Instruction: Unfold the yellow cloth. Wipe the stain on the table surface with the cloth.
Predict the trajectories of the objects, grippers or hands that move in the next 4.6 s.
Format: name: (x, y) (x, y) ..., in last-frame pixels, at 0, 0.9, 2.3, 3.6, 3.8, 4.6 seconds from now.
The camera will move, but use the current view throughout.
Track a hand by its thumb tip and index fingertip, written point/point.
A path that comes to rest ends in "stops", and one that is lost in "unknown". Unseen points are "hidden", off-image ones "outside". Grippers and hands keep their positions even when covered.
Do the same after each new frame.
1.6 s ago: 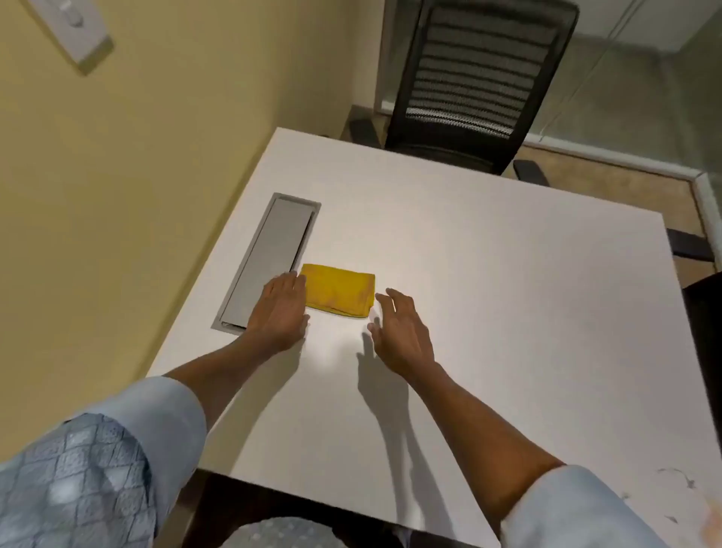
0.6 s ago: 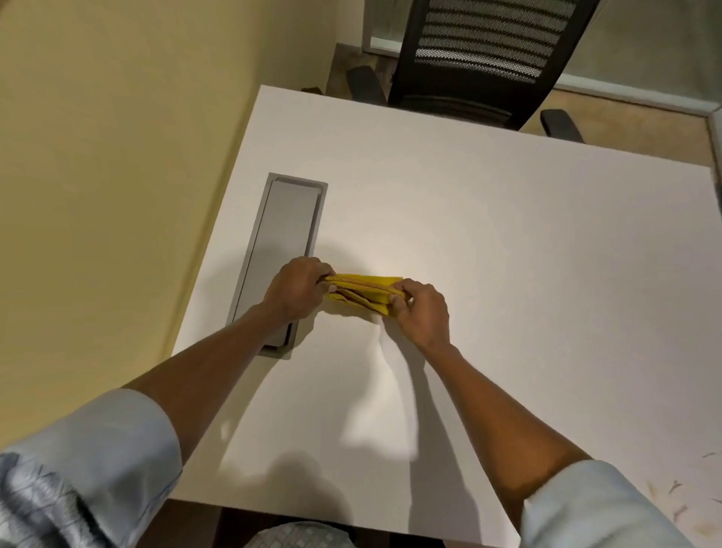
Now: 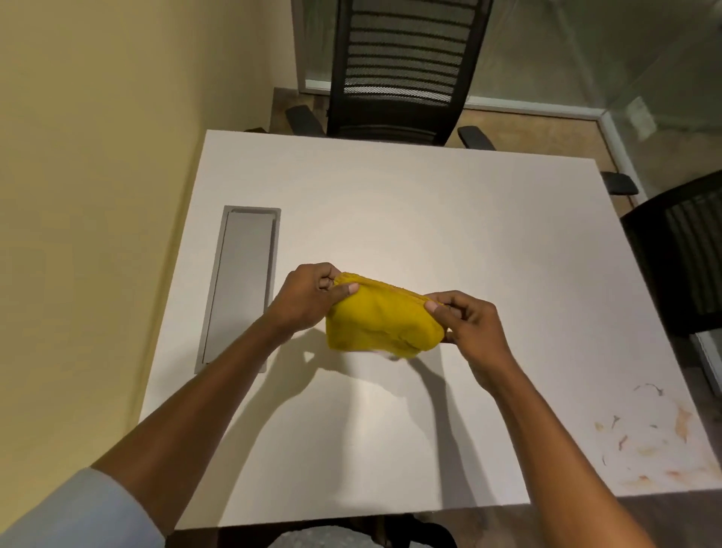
yellow cloth: (384, 318) (550, 488) (610, 480) (587, 464) (576, 458) (570, 432)
left hand: (354, 283)/(342, 293) (496, 455)/(468, 406) (555, 437)/(580, 426) (553, 430)/(525, 382) (541, 447)/(515, 383) (530, 476)/(519, 383)
right hand: (430, 305)/(424, 305) (613, 487)/(625, 458) (652, 511)/(664, 492) (567, 496)/(578, 463) (545, 468)/(554, 435) (549, 426)/(561, 402)

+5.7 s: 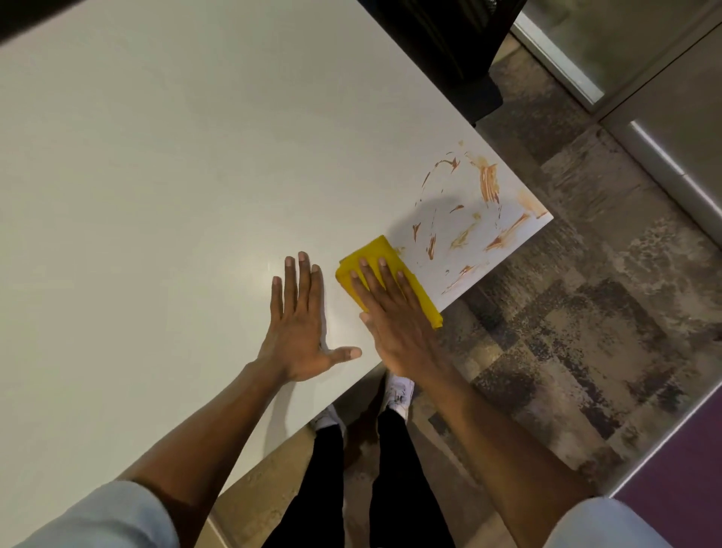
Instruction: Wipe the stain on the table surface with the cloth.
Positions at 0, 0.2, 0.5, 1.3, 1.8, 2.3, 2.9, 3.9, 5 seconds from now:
yellow cloth: (387, 288) (396, 314) (383, 276) (389, 312) (392, 296) (401, 249) (395, 228) (420, 242) (444, 244)
left hand: (365, 348)/(314, 267) (367, 349)/(315, 268) (367, 348)/(316, 267) (367, 348)/(314, 265) (367, 348)/(315, 268) (366, 348)/(315, 267) (367, 349)/(317, 269) (367, 350)/(317, 270) (407, 311)/(349, 232)
right hand: (366, 311)/(362, 270) (377, 335)/(372, 295) (359, 294)/(360, 255) (362, 333)/(367, 287) (362, 309)/(372, 267) (371, 256)/(384, 217) (365, 233)/(376, 196) (392, 251)/(404, 214) (414, 262)/(421, 224)

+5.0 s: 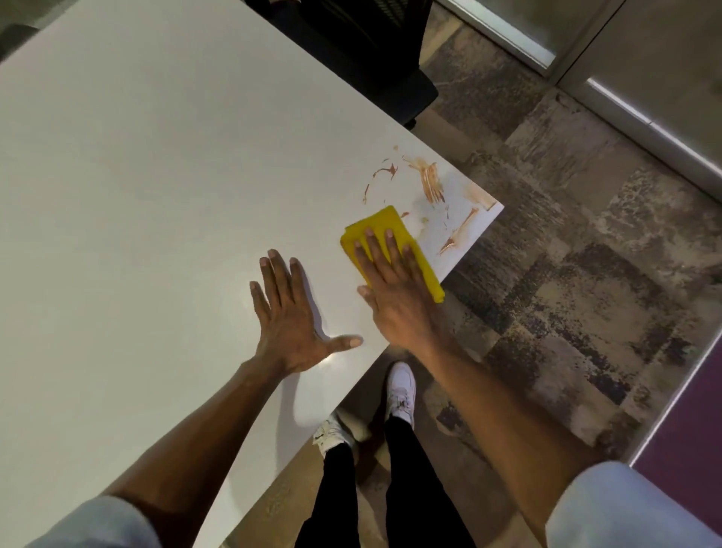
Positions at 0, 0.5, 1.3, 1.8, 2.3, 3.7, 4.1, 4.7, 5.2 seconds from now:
yellow cloth: (391, 259) (400, 249) (392, 310) (394, 321) (389, 322) (401, 245) (388, 257) (379, 202) (357, 194)
right hand: (364, 283)/(365, 241) (375, 271)/(373, 230) (368, 338)/(373, 298) (367, 344)/(381, 305) (362, 335)/(383, 299) (380, 268)/(375, 228) (376, 280)/(357, 243) (362, 220)/(351, 182) (344, 215)/(326, 179)

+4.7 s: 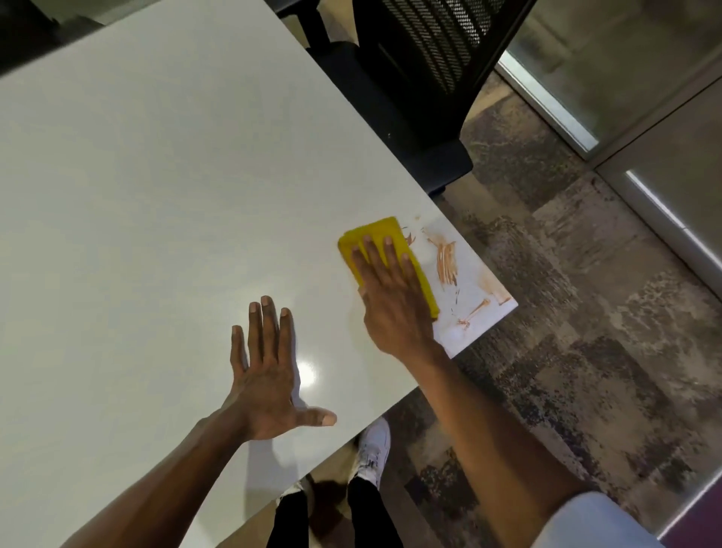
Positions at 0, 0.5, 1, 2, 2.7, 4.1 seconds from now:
yellow cloth: (387, 272) (366, 259) (364, 270) (369, 293) (377, 312) (423, 291)
right hand: (366, 287)/(363, 246) (348, 278)/(338, 237) (341, 283)/(344, 242) (329, 302)/(355, 263) (342, 325)/(357, 285) (391, 306)/(404, 266)

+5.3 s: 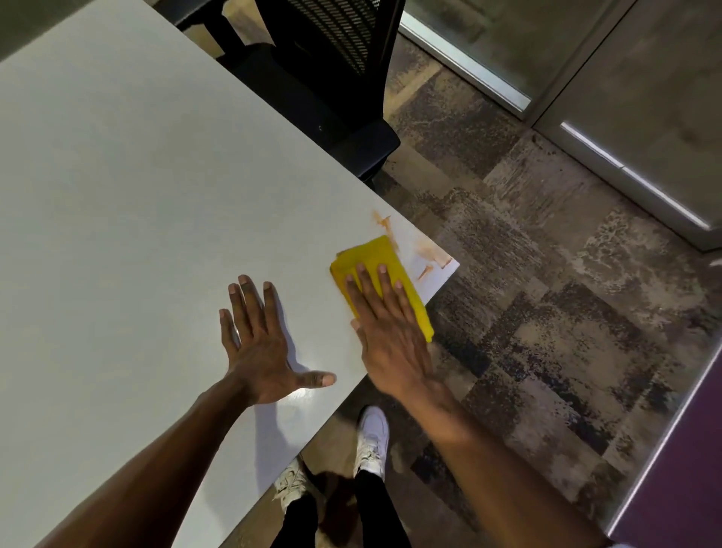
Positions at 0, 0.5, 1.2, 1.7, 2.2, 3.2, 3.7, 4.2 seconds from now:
yellow cloth: (381, 293) (381, 268) (355, 260) (369, 222) (380, 211) (367, 305) (367, 324) (382, 293)
right hand: (359, 318)/(358, 275) (349, 291)/(357, 249) (311, 283)/(333, 240) (330, 234)/(353, 196) (343, 215)/(369, 184) (340, 325)/(349, 281) (356, 350)/(351, 301) (363, 309)/(368, 269)

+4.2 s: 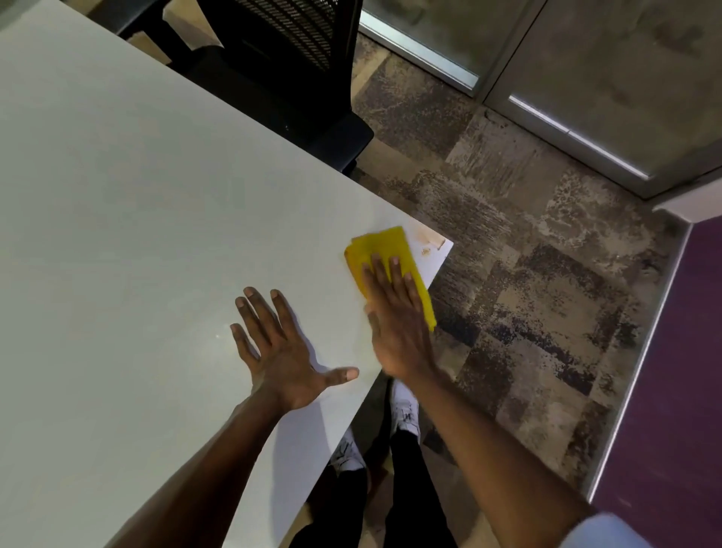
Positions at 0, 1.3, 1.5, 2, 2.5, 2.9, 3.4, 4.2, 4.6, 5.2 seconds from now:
yellow cloth: (389, 281) (384, 317) (403, 277) (399, 296) (400, 291) (433, 244) (420, 241) (400, 274) (416, 234) (355, 210)
right hand: (374, 300)/(372, 261) (369, 346)/(367, 304) (392, 301)/(388, 264) (383, 325)/(383, 286) (373, 318)/(385, 276) (409, 252)/(427, 217) (394, 259)/(407, 224) (368, 299)/(386, 258) (385, 253)/(402, 215) (329, 240)/(332, 199)

